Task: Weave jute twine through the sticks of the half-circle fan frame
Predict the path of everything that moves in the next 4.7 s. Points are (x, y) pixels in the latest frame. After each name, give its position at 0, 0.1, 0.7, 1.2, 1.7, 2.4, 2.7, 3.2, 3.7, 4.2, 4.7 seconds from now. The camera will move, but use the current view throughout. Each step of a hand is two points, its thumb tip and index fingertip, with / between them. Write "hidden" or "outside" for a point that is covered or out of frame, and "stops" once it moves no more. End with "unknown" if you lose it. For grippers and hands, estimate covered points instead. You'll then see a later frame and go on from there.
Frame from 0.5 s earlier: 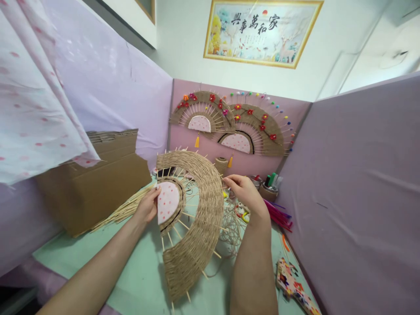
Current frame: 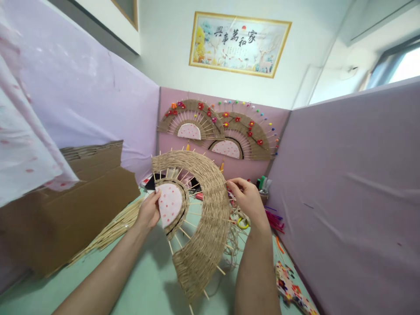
half-circle woven fan frame: (193, 213) (192, 213) (185, 208) (182, 202) (180, 197) (178, 194) (175, 192) (182, 188) (178, 183) (172, 177) (178, 181)
jute twine: (233, 232) (232, 230) (228, 246) (226, 249) (223, 255) (221, 260) (219, 261) (221, 264) (223, 262) (221, 256) (222, 257)
left hand: (162, 192)/(164, 188) (163, 193)/(165, 188) (164, 197)/(167, 192) (159, 193)/(161, 189) (158, 193)/(160, 189) (156, 194)/(156, 191) (155, 193)/(155, 192) (162, 195)/(166, 189) (169, 199)/(168, 186) (165, 196)/(163, 184) (160, 197)/(164, 186)
right hand: (230, 182)/(225, 185) (231, 181)/(225, 184) (236, 199)/(225, 199) (231, 210)/(228, 212) (231, 222)/(227, 219) (226, 226)/(221, 224) (225, 233)/(223, 233) (225, 235)/(222, 228) (231, 232)/(229, 228) (228, 235)/(225, 228) (227, 233)/(216, 232)

